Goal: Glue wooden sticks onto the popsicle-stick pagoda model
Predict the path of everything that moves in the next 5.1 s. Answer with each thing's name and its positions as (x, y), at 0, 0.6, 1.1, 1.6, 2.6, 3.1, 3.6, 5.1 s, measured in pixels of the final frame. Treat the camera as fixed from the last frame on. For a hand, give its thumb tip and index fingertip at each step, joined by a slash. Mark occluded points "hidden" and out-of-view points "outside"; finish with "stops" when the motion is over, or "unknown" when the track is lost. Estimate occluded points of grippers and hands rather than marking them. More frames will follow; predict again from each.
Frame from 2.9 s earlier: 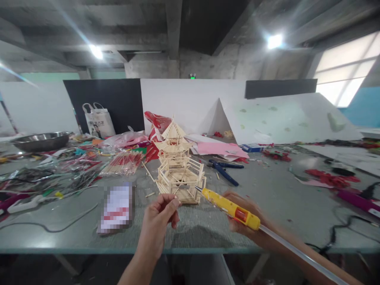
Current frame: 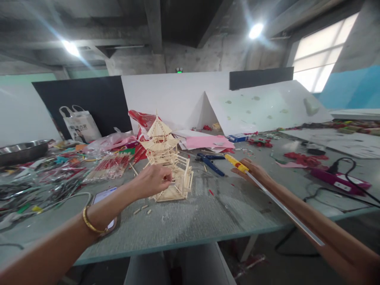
yellow hot glue gun: (237, 165) (234, 165) (235, 166) (229, 171) (230, 178) (231, 181) stops
left hand: (169, 182)/(169, 185) (152, 156)/(151, 156) (149, 152)/(150, 153) (150, 155)/(150, 156) (154, 153)/(152, 156) (153, 141)/(153, 145) unknown
right hand: (233, 169)/(238, 169) (231, 171)/(237, 171) (233, 171)/(236, 170) (234, 179)/(232, 174) (171, 149)/(172, 150) (172, 141)/(173, 140) (171, 141)/(173, 140) (172, 145)/(172, 143)

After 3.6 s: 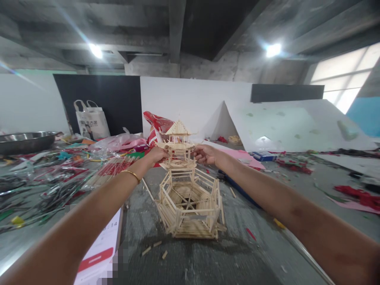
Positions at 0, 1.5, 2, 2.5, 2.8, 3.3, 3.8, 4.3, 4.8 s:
right hand: (192, 152)/(194, 151) (193, 157)/(193, 155) (194, 160)/(194, 158) (193, 157)/(193, 155) (194, 158)/(193, 156) (193, 161)/(193, 159) (194, 163)/(193, 161) (192, 164)/(193, 163) (228, 163)/(234, 163)

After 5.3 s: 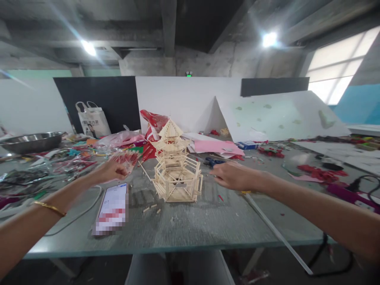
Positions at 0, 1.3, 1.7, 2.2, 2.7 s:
right hand: (215, 179)/(215, 182) (208, 187)/(207, 190) (199, 187)/(196, 186) (190, 188)/(190, 188) (209, 205)/(213, 209)

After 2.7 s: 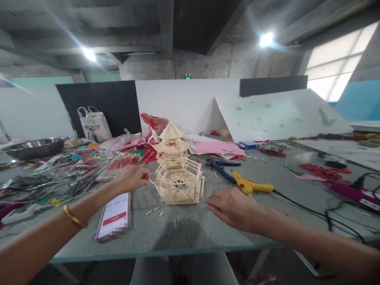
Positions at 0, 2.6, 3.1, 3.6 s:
left hand: (146, 181)/(146, 183) (130, 186)/(133, 188) (143, 168)/(142, 170) (166, 159)/(167, 156)

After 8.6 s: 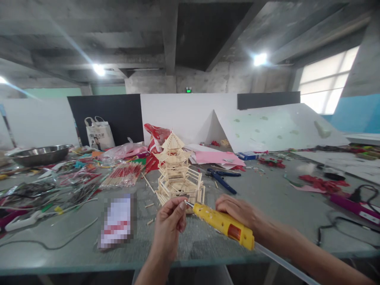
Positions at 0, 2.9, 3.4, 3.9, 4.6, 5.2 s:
yellow hot glue gun: hidden (226, 224) (245, 182) (246, 189) stops
left hand: (186, 203)/(186, 201) (186, 203)/(180, 203) (174, 188)/(171, 188) (182, 196)/(185, 196) (179, 201)/(186, 198) (175, 197)/(178, 196)

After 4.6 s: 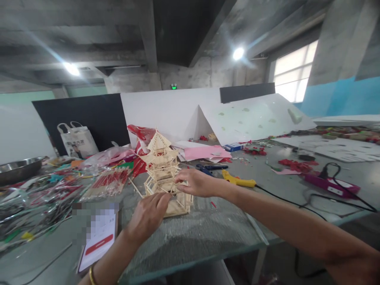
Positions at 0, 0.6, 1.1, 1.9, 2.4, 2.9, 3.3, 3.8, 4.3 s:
left hand: (166, 203)/(173, 200) (160, 201)/(163, 200) (168, 201)/(172, 196) (169, 200)/(173, 197) (165, 194)/(168, 189) (162, 187)/(166, 189) (163, 188)/(169, 191) (168, 190)/(168, 196) (167, 193)/(167, 200)
right hand: (179, 188)/(175, 186) (175, 184)/(171, 188) (177, 193)/(173, 196) (174, 195)/(177, 195) (175, 194)/(178, 195) (174, 188)/(175, 191) (174, 188)/(174, 189) (176, 197)/(178, 198) (174, 196)/(178, 197)

